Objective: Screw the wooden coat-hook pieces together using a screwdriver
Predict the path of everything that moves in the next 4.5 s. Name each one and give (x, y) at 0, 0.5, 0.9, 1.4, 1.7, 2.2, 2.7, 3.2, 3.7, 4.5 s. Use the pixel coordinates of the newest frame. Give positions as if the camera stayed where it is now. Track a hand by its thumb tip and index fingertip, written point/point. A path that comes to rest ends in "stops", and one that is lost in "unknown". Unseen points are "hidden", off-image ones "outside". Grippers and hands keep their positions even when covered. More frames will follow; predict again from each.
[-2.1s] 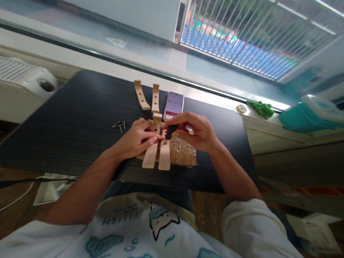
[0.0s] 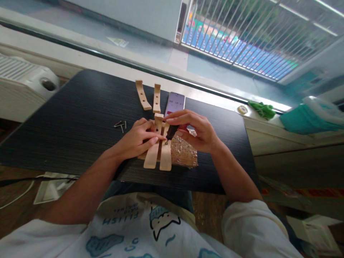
right hand: (176, 131)/(167, 125) (175, 134)/(166, 123) (172, 135)/(167, 129) (171, 138)/(170, 125) (169, 135)/(172, 125) (170, 131)/(174, 123) (172, 133)/(172, 122) (177, 131)/(171, 125) (176, 133)/(170, 123) (171, 135)/(171, 124)

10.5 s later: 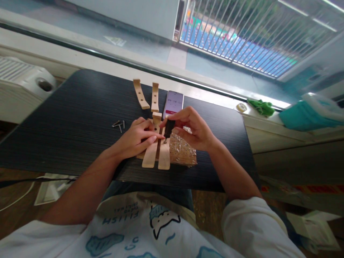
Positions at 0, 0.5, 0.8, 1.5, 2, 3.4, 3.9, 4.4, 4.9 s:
right hand: (173, 131)/(167, 119) (172, 130)/(161, 122) (171, 131)/(162, 123) (170, 133)/(163, 122) (168, 133)/(166, 121) (165, 133)/(169, 122) (173, 130)/(166, 123) stops

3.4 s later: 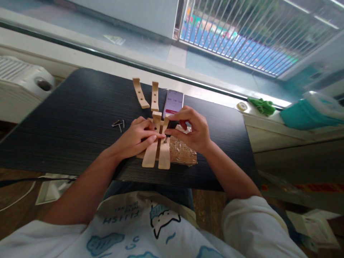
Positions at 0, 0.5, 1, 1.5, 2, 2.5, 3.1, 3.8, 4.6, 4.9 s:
right hand: (165, 133)/(169, 121) (173, 130)/(166, 123) (173, 130)/(168, 123) (172, 130)/(168, 122) (170, 132)/(169, 121) (169, 131)/(171, 120) (168, 127)/(173, 121) (175, 125)/(169, 118) (175, 128)/(163, 118) (174, 128)/(162, 121)

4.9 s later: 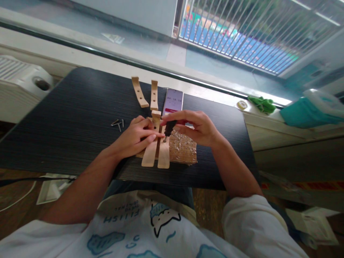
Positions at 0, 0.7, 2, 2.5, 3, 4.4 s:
right hand: (173, 127)/(161, 120) (170, 128)/(162, 118) (166, 128)/(164, 116) (168, 128)/(165, 116) stops

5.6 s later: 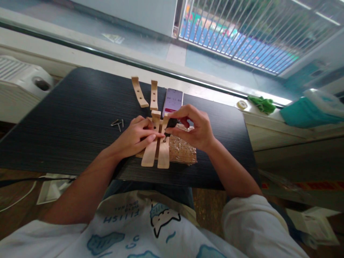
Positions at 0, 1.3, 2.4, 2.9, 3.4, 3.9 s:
right hand: (165, 130)/(168, 121) (174, 126)/(168, 121) (171, 128)/(165, 119) (169, 128)/(167, 119) stops

